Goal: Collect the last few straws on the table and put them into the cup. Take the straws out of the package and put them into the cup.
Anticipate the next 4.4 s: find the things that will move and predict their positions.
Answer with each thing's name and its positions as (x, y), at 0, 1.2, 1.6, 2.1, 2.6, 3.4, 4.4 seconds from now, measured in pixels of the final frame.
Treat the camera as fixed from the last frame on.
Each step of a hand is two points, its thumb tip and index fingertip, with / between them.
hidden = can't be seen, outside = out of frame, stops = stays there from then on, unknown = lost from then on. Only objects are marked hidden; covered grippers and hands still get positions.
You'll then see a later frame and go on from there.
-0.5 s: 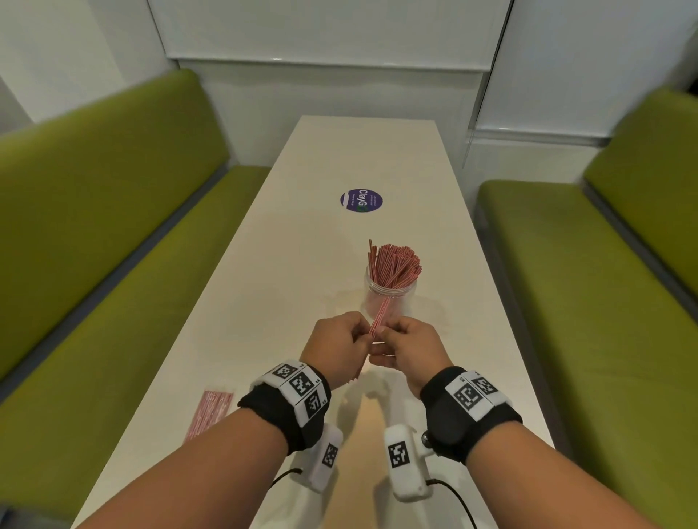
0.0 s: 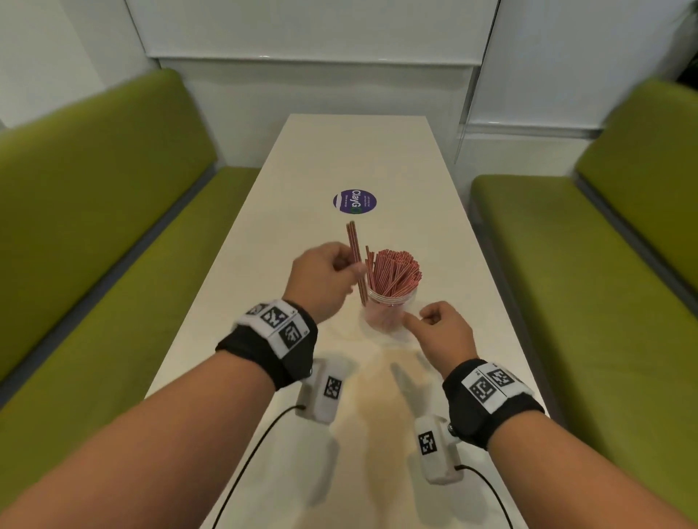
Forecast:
bunch of red-and-white striped straws: hidden hidden hidden (200, 464) (333, 399) (377, 353) (323, 335)
left hand: (364, 265)/(361, 265) (416, 270)/(412, 239) (340, 287)/(327, 279) (221, 468)/(183, 487) (341, 406)/(333, 431) (375, 321)/(373, 341) (312, 265)/(315, 309)
right hand: (404, 316)/(418, 316) (381, 304)/(399, 274) (393, 320)/(416, 300) (323, 405)/(325, 403) (331, 379)/(318, 408) (361, 359)/(364, 394) (340, 360)/(351, 337)

